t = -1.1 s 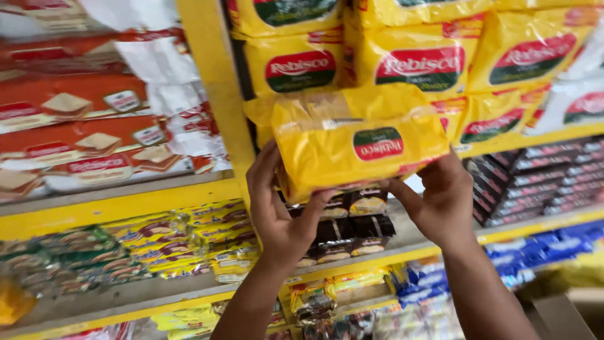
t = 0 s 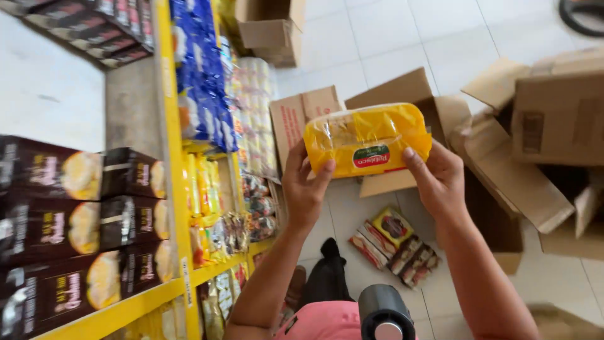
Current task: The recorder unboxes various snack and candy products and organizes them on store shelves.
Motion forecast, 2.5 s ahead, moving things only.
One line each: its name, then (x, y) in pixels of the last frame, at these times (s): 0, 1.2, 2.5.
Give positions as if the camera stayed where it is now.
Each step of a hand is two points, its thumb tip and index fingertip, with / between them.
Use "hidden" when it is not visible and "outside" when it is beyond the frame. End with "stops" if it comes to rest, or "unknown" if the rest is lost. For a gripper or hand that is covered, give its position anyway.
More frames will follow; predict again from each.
yellow Rebisco cracker pack: (366, 141) (409, 210) (385, 211)
left hand: (330, 161)/(306, 131) (397, 214)/(393, 208) (357, 226)/(353, 223)
right hand: (407, 152)/(401, 139) (423, 218)/(421, 217) (375, 221)/(371, 218)

